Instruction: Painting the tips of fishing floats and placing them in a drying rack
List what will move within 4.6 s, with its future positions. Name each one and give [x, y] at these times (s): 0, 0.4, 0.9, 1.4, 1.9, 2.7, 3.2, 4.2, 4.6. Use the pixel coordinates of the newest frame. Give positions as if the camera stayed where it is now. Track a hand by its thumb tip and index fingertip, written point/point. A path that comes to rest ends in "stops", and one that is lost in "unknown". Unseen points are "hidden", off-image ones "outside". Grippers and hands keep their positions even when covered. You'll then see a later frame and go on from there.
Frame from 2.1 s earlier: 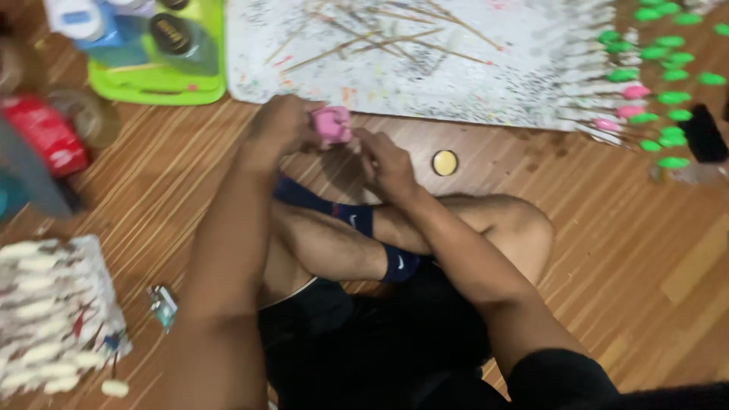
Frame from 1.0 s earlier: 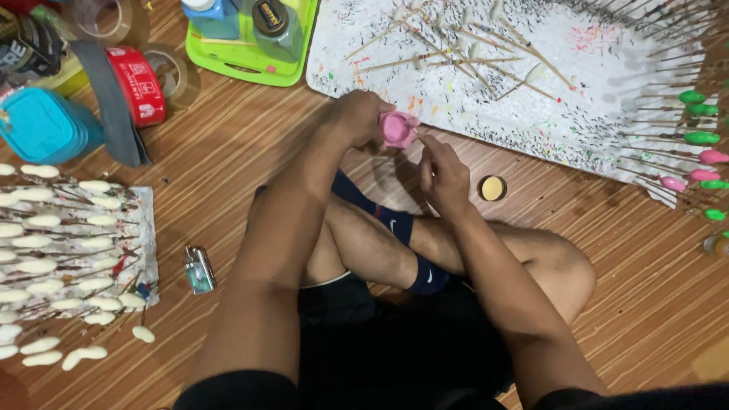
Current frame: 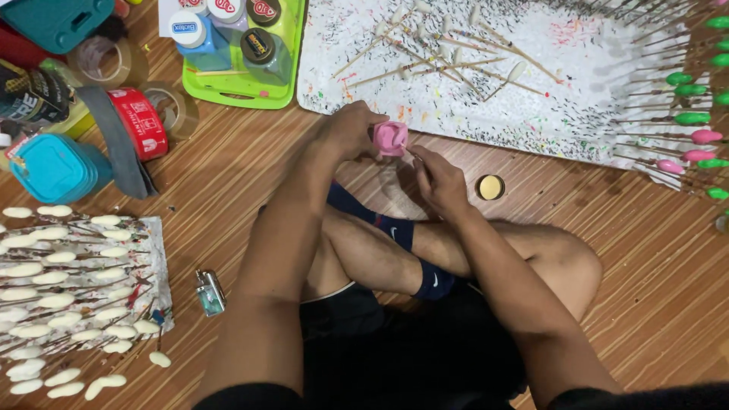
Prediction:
pink paint jar: [390, 139] [392, 137] [394, 138] [419, 153] [442, 166] [451, 160] stops
fishing float with pink-painted tip: [409, 151] [409, 150] [419, 150] [493, 151] [534, 176] [557, 195] [584, 151] [526, 127] [518, 127]
left hand: [377, 163]/[392, 132] [378, 164]/[391, 138] [384, 166]/[391, 133] [408, 175]/[414, 139] [434, 185]/[443, 150] [426, 181]/[429, 134] [463, 137]/[468, 95] [508, 129]/[514, 128] [498, 125]/[508, 120]
right hand: [417, 163]/[411, 149] [420, 166]/[411, 149] [426, 163]/[421, 147] [492, 153]/[489, 144] [532, 178]/[533, 166] [580, 172]/[570, 153] [585, 151]/[588, 143] [523, 131]/[530, 124] [512, 131]/[516, 128]

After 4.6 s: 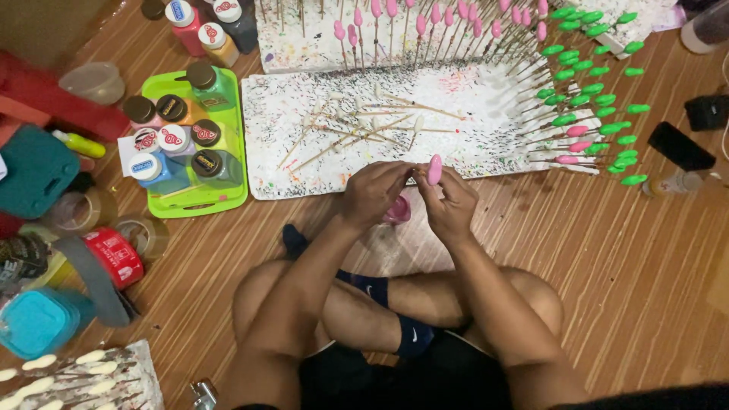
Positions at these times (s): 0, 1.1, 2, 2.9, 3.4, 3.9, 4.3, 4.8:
fishing float with pink-painted tip: [424, 170] [305, 25] [322, 32] [322, 38] [327, 45] stops
fishing float with yellow-banded stem: [320, 154] [320, 154] [320, 154] [320, 154] [320, 154] [320, 154] [320, 154] [335, 151]
left hand: [406, 173]/[412, 167] [313, 50]/[309, 43] [326, 51]/[324, 42] [327, 57]/[325, 50] [326, 68]/[322, 58] [340, 128]/[340, 116] [325, 166]/[324, 158] [330, 155]/[334, 149]
right hand: [417, 175]/[419, 172] [446, 152]/[453, 140] [442, 157]/[452, 140] [441, 158]/[451, 141] [434, 158]/[442, 139] [409, 155]/[411, 143] [424, 164]/[430, 147] [438, 175]/[444, 159]

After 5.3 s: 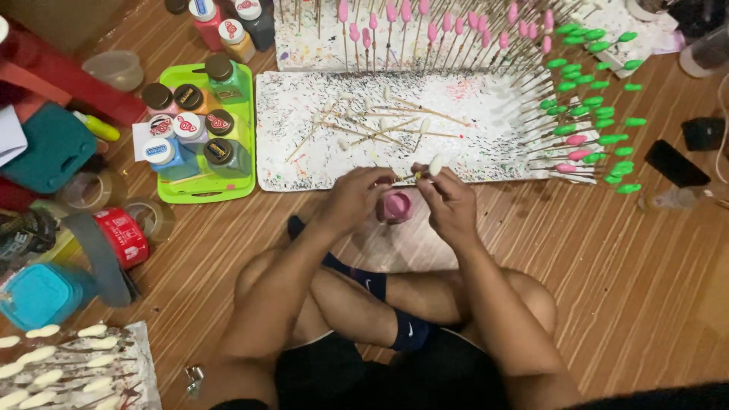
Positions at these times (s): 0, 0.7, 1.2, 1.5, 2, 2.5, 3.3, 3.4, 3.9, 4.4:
fishing float with yellow-banded stem: [412, 178] [422, 210] [434, 216] [428, 217] [425, 216] [434, 222] [424, 227] [424, 228] [424, 222] [423, 220]
left hand: [386, 188]/[393, 177] [408, 209]/[411, 204] [415, 244]/[414, 236] [416, 245]/[416, 237] [416, 240]/[417, 239] [410, 216]/[416, 217] [419, 225]/[424, 227] [418, 226]/[425, 228] [399, 229]/[390, 193] [400, 226]/[391, 196]
right hand: [419, 181]/[417, 172] [448, 220]/[439, 203] [433, 214]/[426, 210] [420, 213]/[415, 212] [418, 213]/[413, 211] [432, 220]/[425, 215] [424, 235]/[418, 215] stops

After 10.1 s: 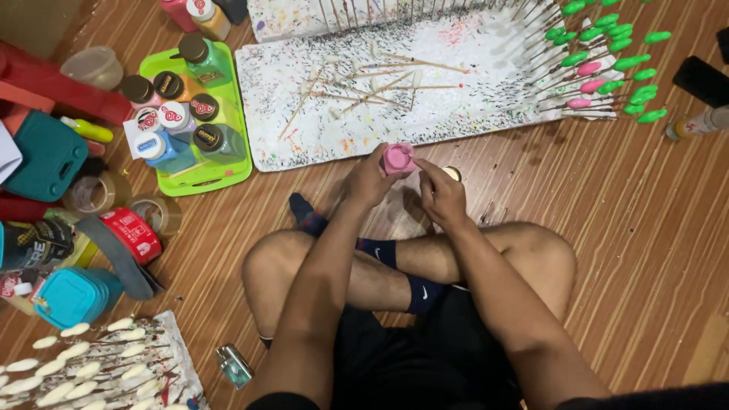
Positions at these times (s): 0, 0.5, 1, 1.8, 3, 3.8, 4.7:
fishing float with yellow-banded stem: [420, 166] [418, 167] [420, 168] [422, 166] [470, 165] [466, 156] [478, 148]
left hand: [399, 177]/[386, 145] [402, 175]/[387, 143] [399, 174]/[388, 142] [400, 174]/[388, 142] [404, 175]/[398, 151] [407, 170]/[403, 153] [410, 169]/[406, 153]
right hand: [422, 177]/[413, 163] [423, 175]/[413, 161] [424, 178]/[415, 163] [426, 175]/[418, 160] [465, 156]/[459, 148] [457, 158]/[456, 150] [474, 157]/[470, 142]

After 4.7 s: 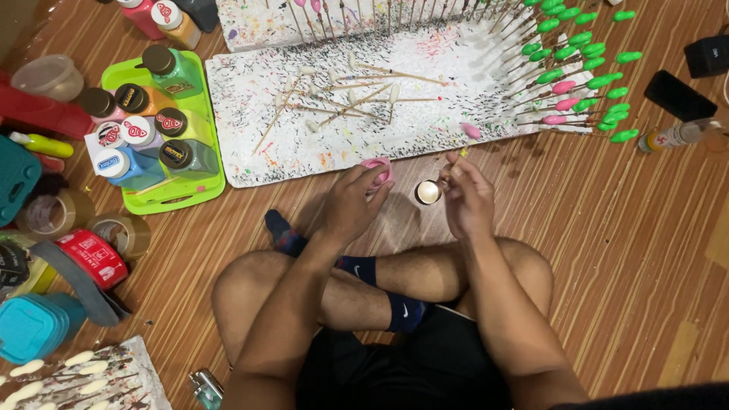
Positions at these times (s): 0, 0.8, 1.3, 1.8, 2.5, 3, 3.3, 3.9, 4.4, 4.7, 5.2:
fishing float with yellow-banded stem: [458, 163] [462, 171] [427, 164] [375, 150] [388, 174] [400, 184] [400, 185] [401, 185] [402, 186] [402, 185] [324, 140]
fishing float with white tip: [393, 105] [393, 105] [393, 105] [396, 102] [452, 105] [454, 148] [452, 149] [452, 151] [453, 151] [452, 154] [427, 125]
left hand: [390, 186]/[386, 170] [390, 186]/[387, 170] [408, 190]/[415, 181] [371, 167]/[381, 157] [384, 169]/[390, 162] [399, 187]/[405, 180] [399, 187]/[406, 180] [400, 188]/[406, 181] [400, 188]/[406, 180] [400, 188]/[406, 180] [330, 152]/[331, 142]
right hand: [454, 172]/[449, 157] [453, 171]/[455, 161] [420, 169]/[421, 158] [395, 122]/[403, 106] [447, 99]/[445, 100] [465, 147]/[447, 143] [463, 149]/[445, 146] [463, 149]/[445, 147] [462, 151]/[445, 148] [460, 150]/[443, 148] [417, 126]/[416, 139]

